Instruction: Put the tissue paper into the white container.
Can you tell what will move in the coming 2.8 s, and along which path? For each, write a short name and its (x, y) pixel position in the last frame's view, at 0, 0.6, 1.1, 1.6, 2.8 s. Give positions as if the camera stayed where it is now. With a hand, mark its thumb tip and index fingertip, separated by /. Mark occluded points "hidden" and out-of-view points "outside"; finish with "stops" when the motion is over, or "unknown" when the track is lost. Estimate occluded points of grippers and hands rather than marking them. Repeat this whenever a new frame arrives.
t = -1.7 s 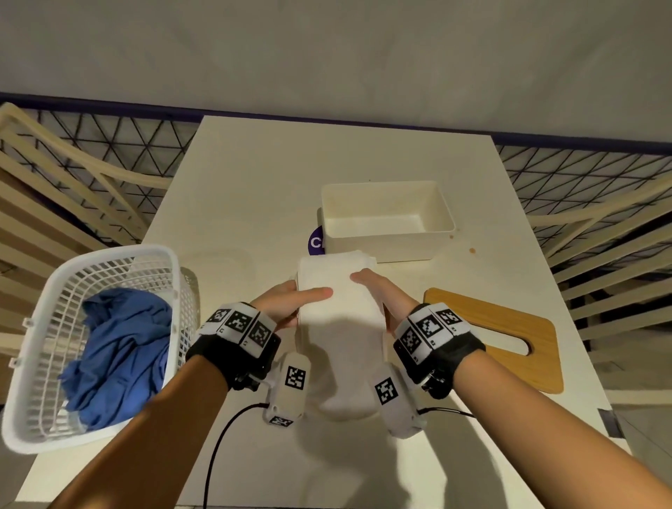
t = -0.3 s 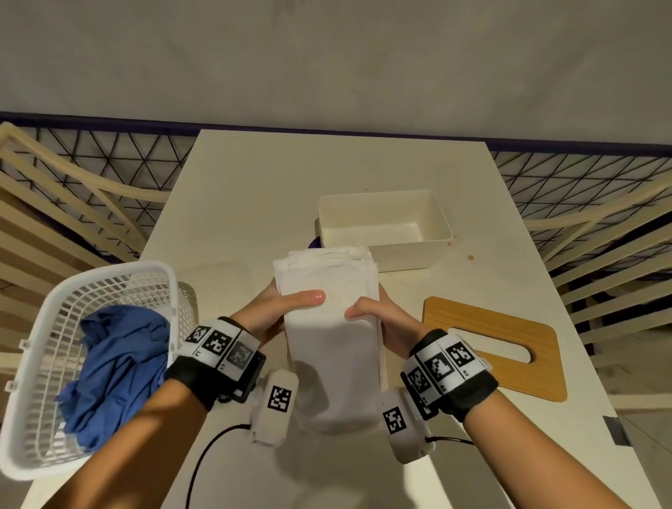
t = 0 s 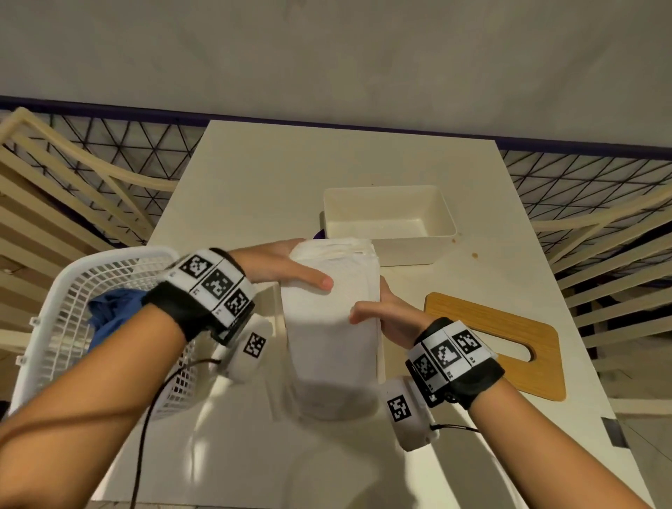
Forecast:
white tissue stack: (332, 325) (341, 304) (402, 143) (401, 177) (389, 214)
left hand: (328, 281)/(340, 262) (323, 283)/(348, 247) (342, 139)/(332, 150) (376, 166)/(353, 187) (360, 216)/(332, 211)
right hand: (347, 318)/(349, 273) (416, 260)/(361, 278) (537, 101)/(451, 129) (431, 179)/(439, 183) (417, 222)/(434, 204)

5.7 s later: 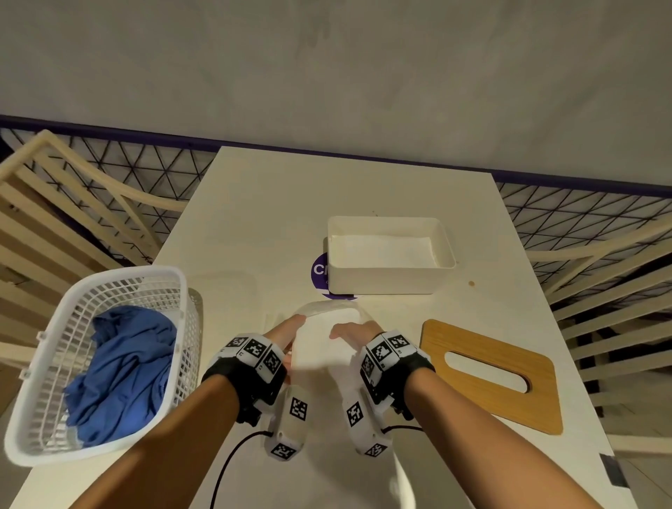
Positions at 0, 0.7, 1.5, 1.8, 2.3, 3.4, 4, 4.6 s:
white tissue stack: (326, 362) (322, 364) (317, 360) (319, 363) (320, 361) (353, 181) (405, 211) (398, 232)
left hand: (317, 319)/(309, 354) (308, 313)/(303, 345) (300, 287)/(306, 319) (297, 286)/(309, 311) (327, 292)/(326, 310) (296, 165)/(303, 160) (383, 192)/(355, 213) (348, 243)/(331, 233)
right hand: (333, 334)/(345, 335) (324, 325)/(333, 323) (329, 347)/(314, 310) (337, 349)/(315, 317) (319, 329)/(311, 312) (458, 168)/(397, 202) (434, 212)/(454, 221) (424, 241)/(425, 245)

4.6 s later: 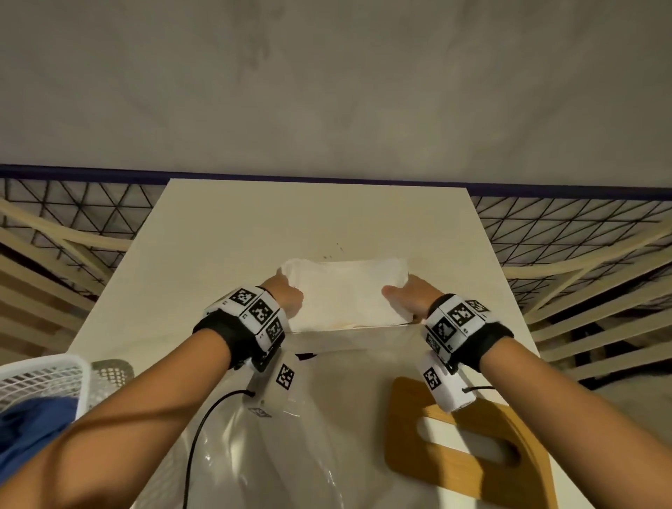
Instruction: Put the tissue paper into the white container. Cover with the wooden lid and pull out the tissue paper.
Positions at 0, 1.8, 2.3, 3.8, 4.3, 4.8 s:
white tissue stack: (345, 294) (349, 308) stops
slotted wooden lid: (467, 443) (479, 413) (349, 271) (338, 317) stops
white rectangular container: (346, 336) (346, 336) (346, 336) (339, 361) stops
left hand: (297, 299)/(281, 285) (409, 408)/(407, 412) (288, 296)/(277, 275) (276, 291)/(277, 286) (273, 327)/(271, 332) (272, 349)/(260, 331)
right hand: (384, 291)/(387, 293) (536, 425)/(554, 415) (413, 261)/(418, 237) (395, 281)/(392, 284) (402, 315)/(404, 301) (403, 335)/(406, 314)

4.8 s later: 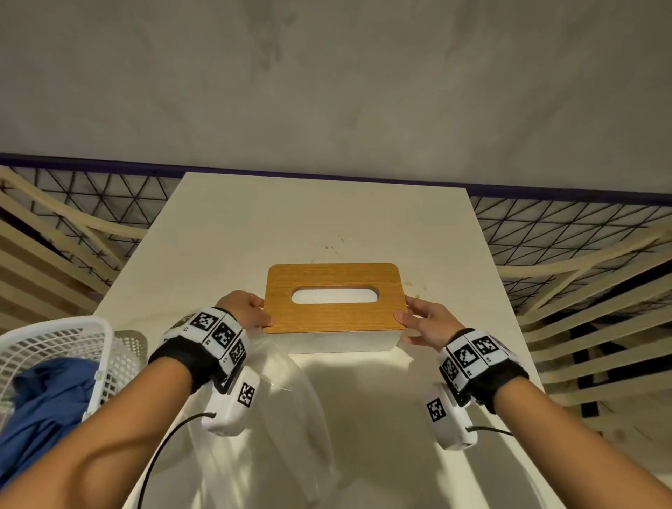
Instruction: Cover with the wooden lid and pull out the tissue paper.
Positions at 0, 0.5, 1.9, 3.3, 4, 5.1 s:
white tissue stack: (334, 296) (356, 295) (354, 295) (338, 300) (332, 292) (314, 255)
slotted wooden lid: (335, 297) (334, 296) (340, 297) (335, 297) (335, 297) (312, 269)
white rectangular container: (335, 338) (371, 339) (367, 339) (337, 339) (337, 339) (309, 304)
left hand: (273, 322)/(263, 307) (341, 295)/(330, 307) (337, 294)/(325, 302) (324, 312)/(327, 294) (288, 290)/(283, 288) (253, 279)/(248, 263)
right hand: (394, 314)/(399, 297) (396, 313)/(396, 301) (397, 305)/(394, 276) (351, 309)/(344, 295) (372, 287)/(370, 283) (377, 282)/(380, 279)

